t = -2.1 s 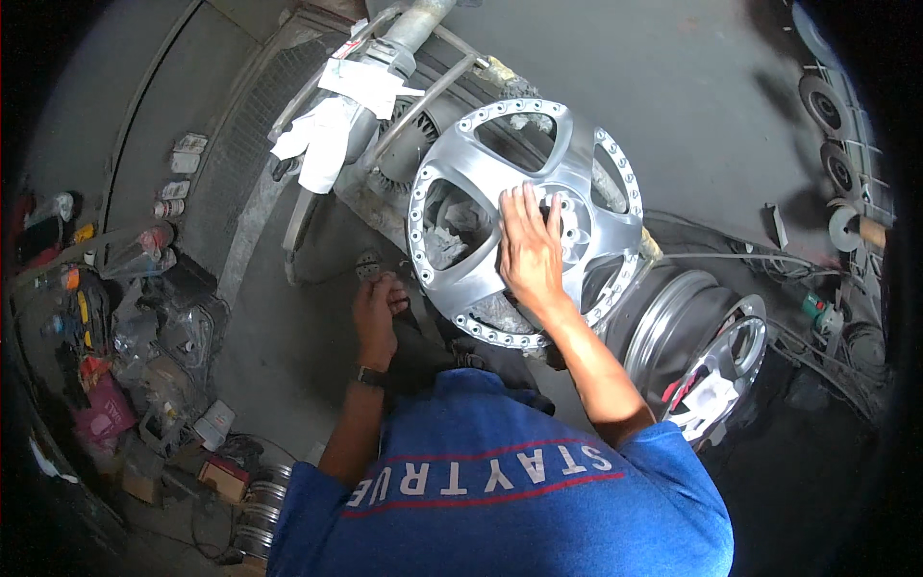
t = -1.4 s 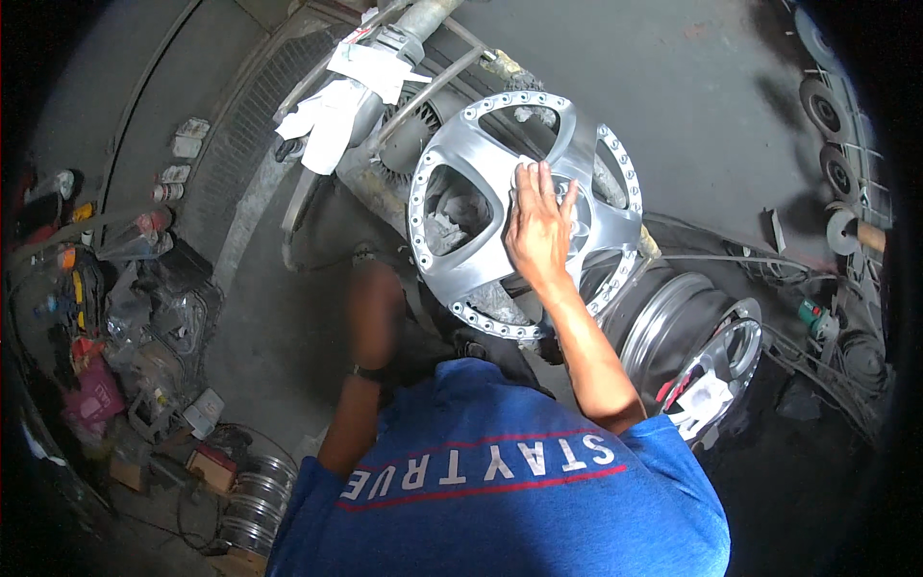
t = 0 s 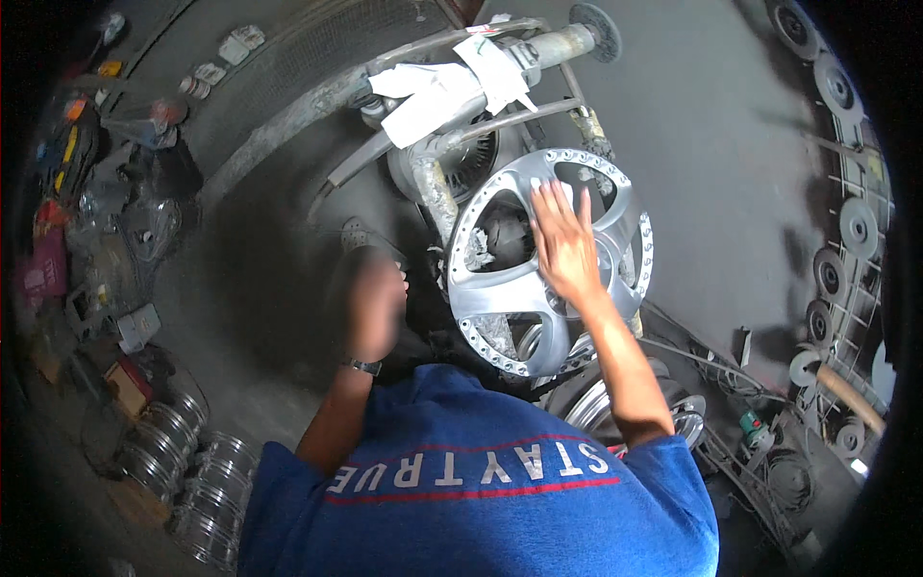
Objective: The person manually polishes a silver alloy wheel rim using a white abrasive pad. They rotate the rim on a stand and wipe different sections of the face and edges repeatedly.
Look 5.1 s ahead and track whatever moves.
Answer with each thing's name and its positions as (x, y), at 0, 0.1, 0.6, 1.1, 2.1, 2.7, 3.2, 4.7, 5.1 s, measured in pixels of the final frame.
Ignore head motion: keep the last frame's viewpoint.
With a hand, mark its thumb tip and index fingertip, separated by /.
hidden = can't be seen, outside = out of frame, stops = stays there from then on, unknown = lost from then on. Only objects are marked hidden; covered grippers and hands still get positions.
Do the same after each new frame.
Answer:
white abrasive pad: (551, 190) (532, 164) (501, 173) (525, 153) (542, 147) (525, 160) (536, 176) (536, 157) (534, 158)
left hand: (391, 269)/(395, 263) (387, 271)/(393, 265) (377, 274)/(382, 269) (377, 277)/(381, 271) (383, 283)/(388, 277) (384, 283)/(389, 277) (379, 281)/(382, 274) (370, 276)/(374, 269) (375, 273)/(379, 270)
right hand: (538, 226)/(539, 192) (522, 198)/(519, 167) (500, 197)/(489, 179) (528, 176)/(521, 168) (538, 166)/(533, 150) (530, 196)/(519, 169) (538, 213)/(526, 185) (529, 192)/(526, 165) (521, 187)/(520, 161)

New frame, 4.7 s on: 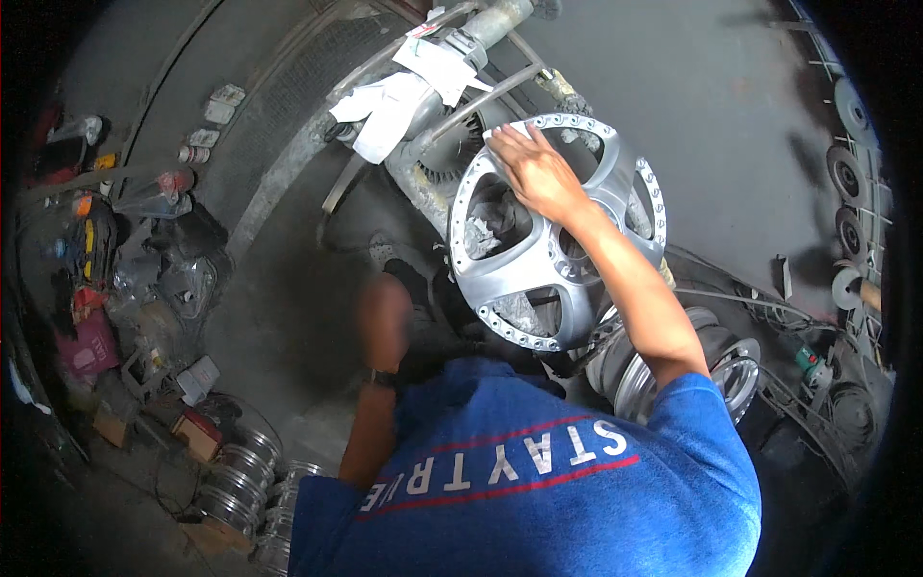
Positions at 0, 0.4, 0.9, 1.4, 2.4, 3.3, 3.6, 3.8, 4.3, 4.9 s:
white abrasive pad: (506, 134) (505, 136) (575, 198) (520, 154) (567, 194) (520, 150) (554, 211) (508, 148) (548, 213) (558, 200)
left hand: (387, 287)/(391, 280) (391, 283)/(395, 280) (392, 278)/(396, 279) (368, 265)/(373, 266) (332, 250)/(338, 250) (315, 248)/(321, 247) (322, 256)/(329, 253) (321, 255)/(328, 252) (326, 251)/(332, 248) (322, 245)/(329, 243)
right hand: (510, 169)/(500, 145) (501, 167)/(493, 142) (553, 220)/(566, 193) (501, 179)/(509, 150) (544, 202)/(567, 187) (495, 174)/(511, 149) (524, 210)/(550, 195) (475, 166)/(497, 145) (515, 216)/(541, 197) (528, 207)/(550, 187)

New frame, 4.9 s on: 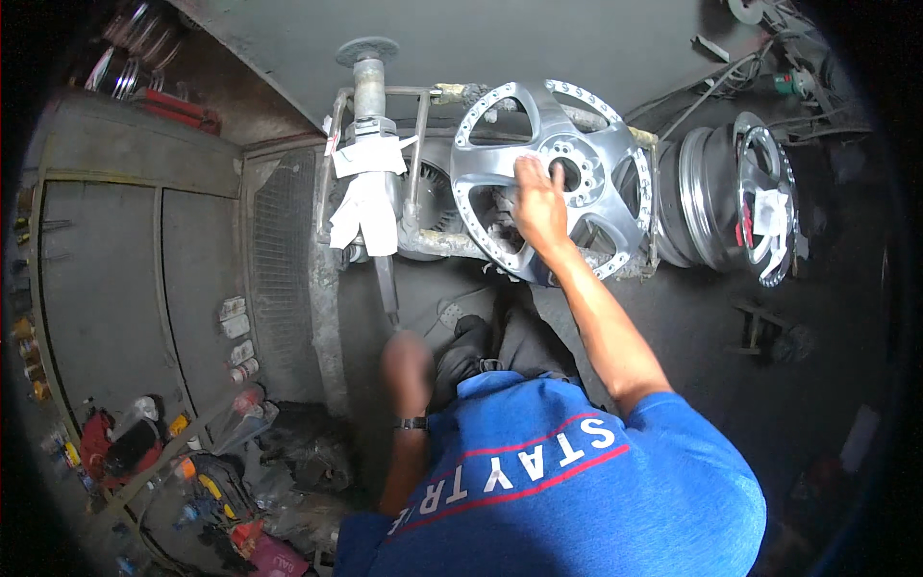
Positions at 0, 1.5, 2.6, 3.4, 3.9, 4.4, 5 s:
white abrasive pad: (529, 163) (536, 146) (536, 180) (531, 139) (469, 161) (556, 219) (555, 200)
left hand: (406, 341)/(409, 335) (407, 348)/(410, 342) (409, 344)/(411, 340) (418, 347)/(420, 343) (418, 348)/(421, 345) (434, 342)/(436, 339) (428, 349)/(432, 345)
right hand: (516, 187)/(516, 159) (518, 171)/(519, 142) (533, 208)/(525, 175) (524, 166)/(519, 140) (467, 195)/(456, 167) (555, 246)/(545, 215) (549, 235)/(541, 206)

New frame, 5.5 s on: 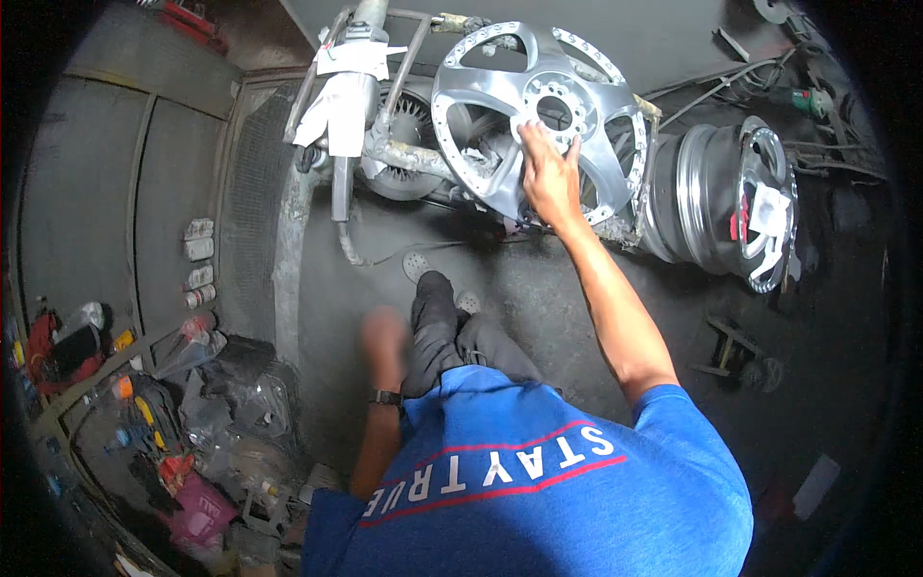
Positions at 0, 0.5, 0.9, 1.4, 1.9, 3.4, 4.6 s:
white abrasive pad: (537, 133) (544, 131) (544, 147) (562, 135) (546, 139) (519, 150) (600, 169)
left hand: (386, 316)/(390, 311) (400, 356)/(404, 350) (404, 354)/(406, 350) (406, 349)/(408, 345) (410, 349)/(413, 345) (404, 355)/(408, 352) (400, 265)/(403, 266)
right hand: (528, 169)/(518, 134) (529, 151)/(527, 123) (538, 181)/(528, 151) (546, 161)/(545, 131) (540, 173)/(533, 141) (531, 183)/(518, 152) (587, 182)/(594, 159)

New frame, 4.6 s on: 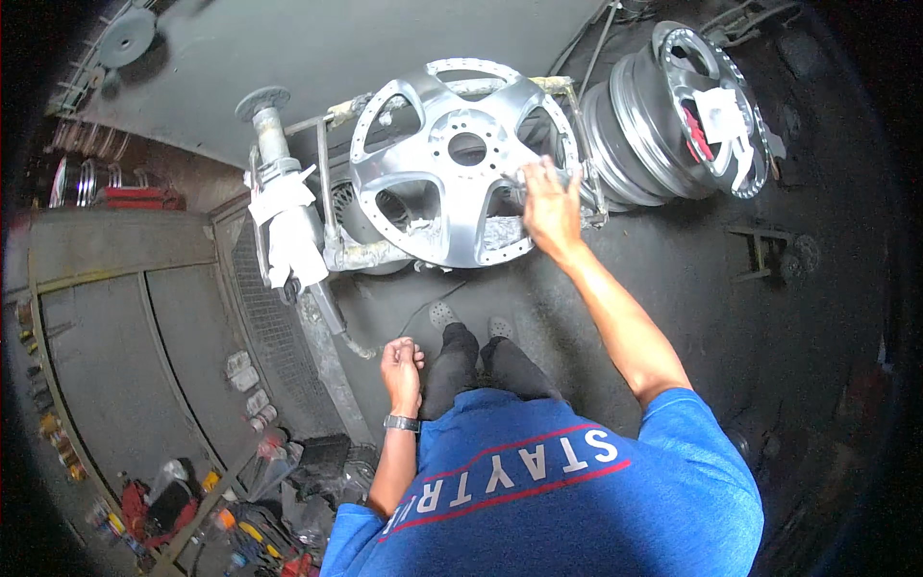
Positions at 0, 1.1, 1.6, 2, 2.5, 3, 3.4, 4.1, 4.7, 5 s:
white abrasive pad: (537, 173) (554, 229) (561, 261) (575, 277) (581, 206) (541, 192) (537, 191) (549, 198) (572, 201) (558, 195)
left hand: (408, 340)/(411, 339) (514, 219)/(509, 204) (567, 265)/(558, 244) (560, 265)/(559, 254) (367, 209)/(364, 201) (346, 198)/(352, 199) (350, 192)/(361, 203) (346, 189)/(358, 203) (352, 189)/(361, 204) (352, 191)/(370, 199)
right hand: (530, 192)/(526, 167) (595, 227)/(569, 212) (573, 251)/(558, 241) (576, 267)/(563, 255) (577, 212)/(585, 198) (519, 202)/(531, 183) (516, 203)/(532, 187) (540, 204)/(557, 194) (564, 202)/(576, 194) (540, 198)/(558, 188)

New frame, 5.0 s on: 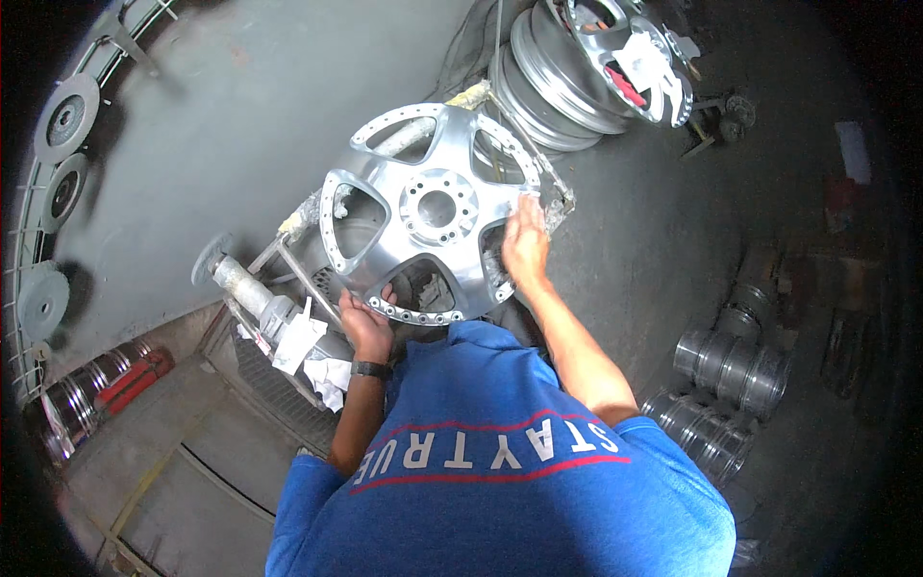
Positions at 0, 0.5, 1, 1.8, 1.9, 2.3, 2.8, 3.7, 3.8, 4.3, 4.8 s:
white abrasive pad: (526, 203) (487, 228) (507, 191) (488, 194) (514, 192) (485, 188) (488, 187) (486, 179) (492, 188) (482, 174) (488, 183)
right hand: (513, 215)/(522, 195) (479, 248)/(480, 221) (493, 217)/(495, 190) (483, 215)/(488, 192) (506, 209)/(510, 189) (474, 211)/(479, 186) (482, 213)/(479, 185) (483, 207)/(475, 181) (486, 213)/(478, 186) (480, 204)/(473, 178) (479, 208)/(469, 182)

